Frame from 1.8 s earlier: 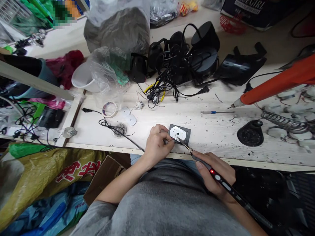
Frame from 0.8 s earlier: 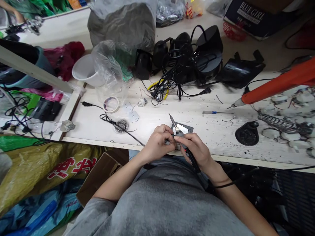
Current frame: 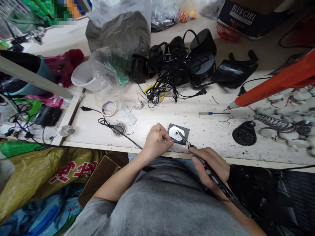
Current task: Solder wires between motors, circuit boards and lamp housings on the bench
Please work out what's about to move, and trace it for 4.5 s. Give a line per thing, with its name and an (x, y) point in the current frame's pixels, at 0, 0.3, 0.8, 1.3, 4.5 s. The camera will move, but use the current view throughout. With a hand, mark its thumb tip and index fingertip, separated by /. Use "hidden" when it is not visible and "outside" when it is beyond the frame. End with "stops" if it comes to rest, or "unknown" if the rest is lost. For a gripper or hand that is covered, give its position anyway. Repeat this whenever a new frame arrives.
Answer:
black soldering iron: (211, 172) (211, 173) (213, 174) (212, 171) (191, 145)
right hand: (194, 156)/(189, 149) (195, 158)/(189, 151) (196, 159)/(190, 153) (196, 157)/(191, 153) (174, 137)/(176, 133)

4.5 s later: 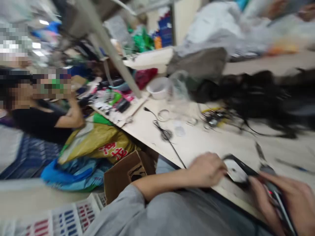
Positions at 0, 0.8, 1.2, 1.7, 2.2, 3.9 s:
black soldering iron: (274, 193) outside outside outside outside outside
left hand: (225, 172)/(225, 173) (226, 171)/(230, 176) (227, 173)/(230, 177) (227, 172)/(231, 177) (227, 173)/(231, 177) (170, 143)/(177, 144)
right hand: (242, 170)/(248, 167) (287, 230)/(281, 212) (276, 221)/(270, 205) (275, 218)/(270, 203) (273, 212)/(265, 198) outside

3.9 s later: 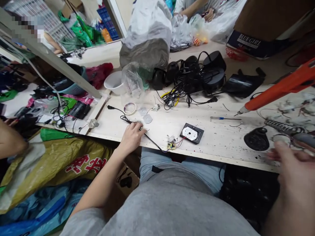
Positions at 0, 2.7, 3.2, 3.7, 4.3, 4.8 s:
white LED plate wired to a power cord: (190, 134) hidden hidden hidden outside outside
Blue Girl cardboard box of wired parts: hidden outside outside outside (115, 110) (115, 109)

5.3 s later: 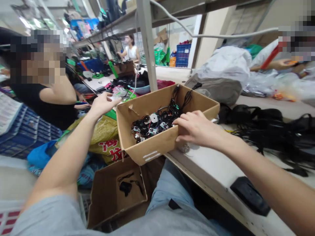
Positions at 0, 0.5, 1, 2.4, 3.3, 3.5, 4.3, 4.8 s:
Blue Girl cardboard box of wired parts: (165, 121) (148, 114) (157, 105) (276, 84) (277, 85) (281, 87) stops
green circuit board with black power cord: hidden hidden hidden hidden hidden hidden (297, 96) (310, 92)
left hand: (119, 99)/(112, 96) (132, 97)/(127, 99) (137, 83)/(129, 84) (237, 59)/(230, 61) (230, 63)/(224, 62) (225, 65)/(224, 60) (213, 119)/(217, 117) (206, 139)/(207, 142)
right hand: (175, 137)/(175, 128) (169, 112)/(173, 106) (193, 109)/(195, 112) (235, 123)/(234, 121) (249, 119)/(248, 113) (252, 123)/(246, 121) (300, 96)/(287, 99) outside

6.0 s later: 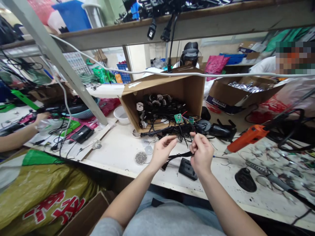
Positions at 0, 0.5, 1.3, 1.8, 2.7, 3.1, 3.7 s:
green circuit board with black power cord: (179, 119) (185, 121) (176, 106) (157, 110) (165, 142) (163, 142) (162, 141)
left hand: (178, 141)/(177, 137) (191, 128)/(191, 134) (150, 105)/(149, 106) (149, 120)/(148, 120) (158, 146)/(159, 140) (163, 142)/(162, 140) (162, 141)/(162, 140)
right hand: (195, 132)/(191, 134) (190, 141)/(189, 136) (175, 109)/(172, 99) (161, 98)/(158, 108) (166, 134)/(168, 141) (164, 140)/(166, 140) (160, 143)/(163, 140)

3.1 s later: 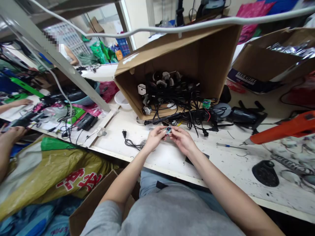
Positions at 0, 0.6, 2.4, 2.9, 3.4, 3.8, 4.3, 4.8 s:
green circuit board with black power cord: (168, 130) (167, 130) (177, 131) stops
bundled black power cord: hidden hidden (172, 86) (176, 82) (154, 136) (156, 140) (127, 136) (141, 128)
right hand: (170, 129)/(171, 128) (164, 132)/(169, 128) (175, 92)/(170, 86) (184, 78)/(183, 77) (166, 134)/(166, 123) (165, 144)/(166, 146) (159, 172)/(155, 160) (205, 100)/(204, 100)

